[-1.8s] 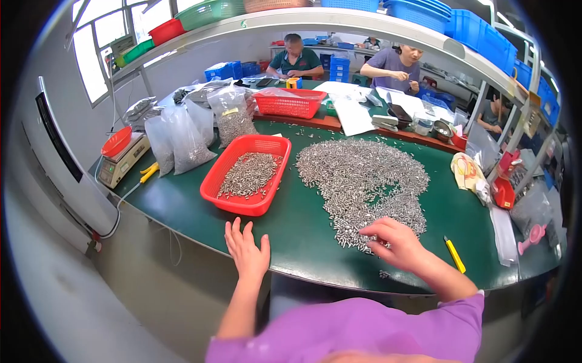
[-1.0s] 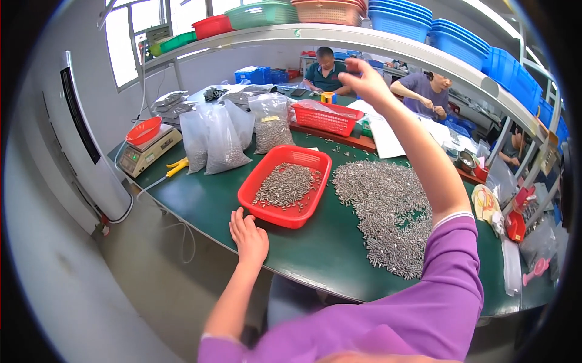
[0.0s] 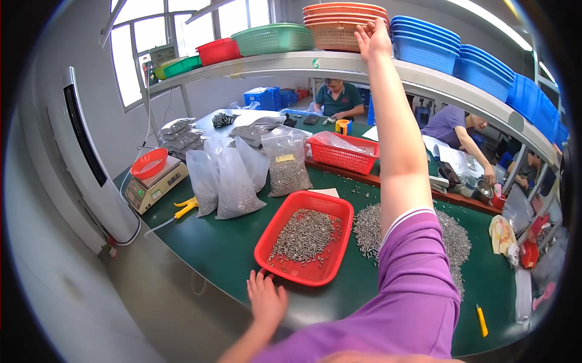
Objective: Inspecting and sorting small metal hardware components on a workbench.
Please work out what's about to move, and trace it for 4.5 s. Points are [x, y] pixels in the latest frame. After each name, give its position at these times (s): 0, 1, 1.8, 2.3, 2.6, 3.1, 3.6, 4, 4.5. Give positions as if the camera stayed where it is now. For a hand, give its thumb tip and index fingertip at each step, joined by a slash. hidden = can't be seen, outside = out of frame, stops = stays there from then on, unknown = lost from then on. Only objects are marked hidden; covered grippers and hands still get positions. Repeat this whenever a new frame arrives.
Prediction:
pink perforated plastic basket: [346, 8] [333, 2] outside outside [332, 46] outside outside [351, 361] [374, 357]
right hand: [379, 15]/[367, 19] [368, 1]/[371, 1] outside outside [390, 32]/[381, 31] [361, 362]/outside outside [415, 349]/[396, 355] [424, 358]/outside

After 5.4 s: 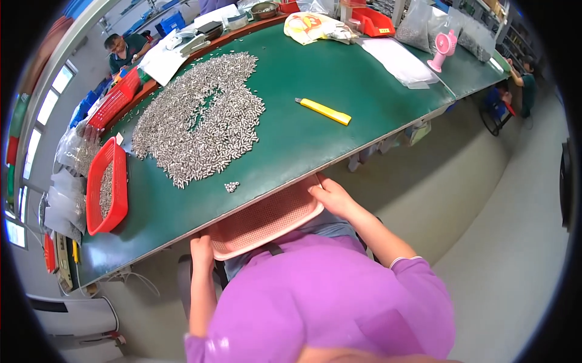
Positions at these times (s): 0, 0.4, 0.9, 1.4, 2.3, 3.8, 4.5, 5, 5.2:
pink perforated plastic basket: [266, 221] [266, 224] [260, 230] [255, 227] stops
left hand: [205, 232]/[207, 227] [211, 243]/[215, 241] [211, 245]/[206, 239] [206, 253]/[205, 240] [226, 208]/[212, 169] [230, 194]/[217, 158] [234, 198]/[212, 163] stops
right hand: [308, 188]/[306, 184] [312, 192]/[320, 200] [307, 201]/[314, 199] [287, 206]/[273, 201] [256, 186]/[236, 174] [243, 189]/[243, 181] stops

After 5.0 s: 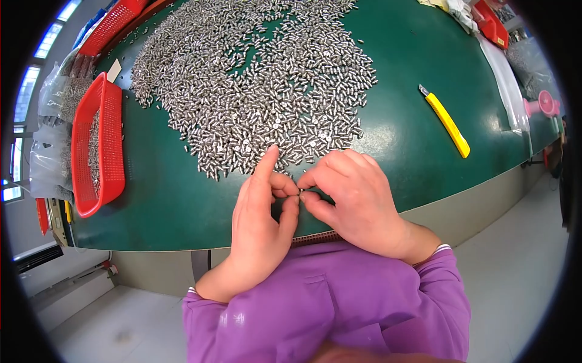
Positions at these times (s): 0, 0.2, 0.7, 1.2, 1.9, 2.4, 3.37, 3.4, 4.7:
left hand: [291, 200]/[274, 148] [289, 200]/[271, 150] [284, 211]/[281, 161] [283, 189]/[288, 179] [283, 191]/[286, 172] [279, 196]/[288, 157] [279, 196]/[288, 164] [281, 197]/[291, 166] [278, 194]/[288, 173]
right hand: [309, 195]/[314, 188] [307, 196]/[315, 190] [310, 210]/[311, 199] [310, 187]/[307, 179] [307, 189]/[313, 183] [308, 192]/[318, 188] [314, 196]/[312, 191] [315, 196]/[313, 190] [310, 193]/[311, 187]

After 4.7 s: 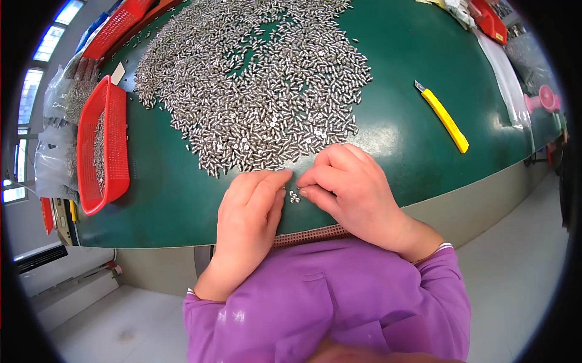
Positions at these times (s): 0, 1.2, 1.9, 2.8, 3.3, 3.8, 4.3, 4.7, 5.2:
left hand: [277, 191]/[286, 170] [278, 180]/[275, 174] [273, 187]/[274, 179] [269, 189]/[265, 162] [267, 180]/[264, 175] [275, 186]/[272, 181] [272, 188]/[276, 170] [271, 183]/[275, 144] [266, 183]/[279, 151]
right hand: [309, 190]/[309, 184] [317, 178]/[312, 172] [317, 188]/[310, 182] [321, 172]/[305, 158] [316, 178]/[313, 172] [324, 186]/[299, 178] [324, 179]/[304, 167] [319, 173]/[314, 166] [320, 179]/[313, 170]

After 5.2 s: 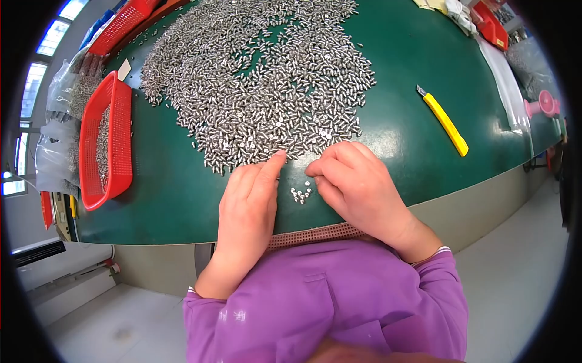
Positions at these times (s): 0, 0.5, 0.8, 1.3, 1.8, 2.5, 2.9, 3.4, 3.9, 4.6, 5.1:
left hand: [270, 182]/[283, 151] [268, 188]/[278, 180] [275, 187]/[275, 162] [279, 192]/[280, 151] [274, 188]/[278, 152] [277, 197]/[281, 153] [260, 174]/[266, 160] [266, 174]/[266, 168] [267, 187]/[264, 182] [260, 182]/[258, 171] [263, 176]/[260, 170]
right hand: [322, 179]/[316, 170] [325, 181]/[307, 172] [327, 169]/[310, 153] [322, 167]/[321, 159] [323, 182]/[323, 171] [328, 164]/[325, 152] [329, 165]/[330, 160] [330, 162]/[325, 157] [328, 163]/[330, 155] [336, 168]/[335, 155] [339, 166]/[334, 154]

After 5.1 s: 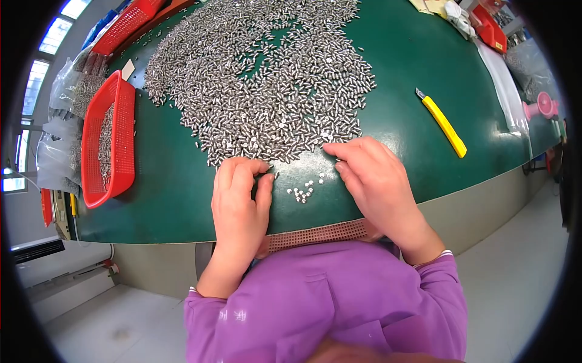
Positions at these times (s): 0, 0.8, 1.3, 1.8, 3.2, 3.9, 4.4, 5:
yellow utility knife: [444, 123] [444, 123] [444, 123] [444, 123] [444, 123] [444, 123] [433, 110] [357, 195]
small silver metal pin: hidden hidden hidden hidden [302, 192] [312, 187] [307, 179] [310, 172]
left hand: [266, 176]/[262, 170] [269, 188]/[271, 181] [280, 194]/[283, 176] [292, 212]/[295, 167] [294, 192]/[292, 187] [303, 185]/[306, 189] [295, 172]/[305, 185] [295, 167]/[307, 176]
right hand: [340, 167]/[335, 155] [336, 181]/[336, 174] [332, 191]/[324, 173] [318, 209]/[309, 186] [311, 198]/[305, 183] [320, 189]/[321, 181] [423, 127]/[439, 101] [352, 208]/[341, 170]

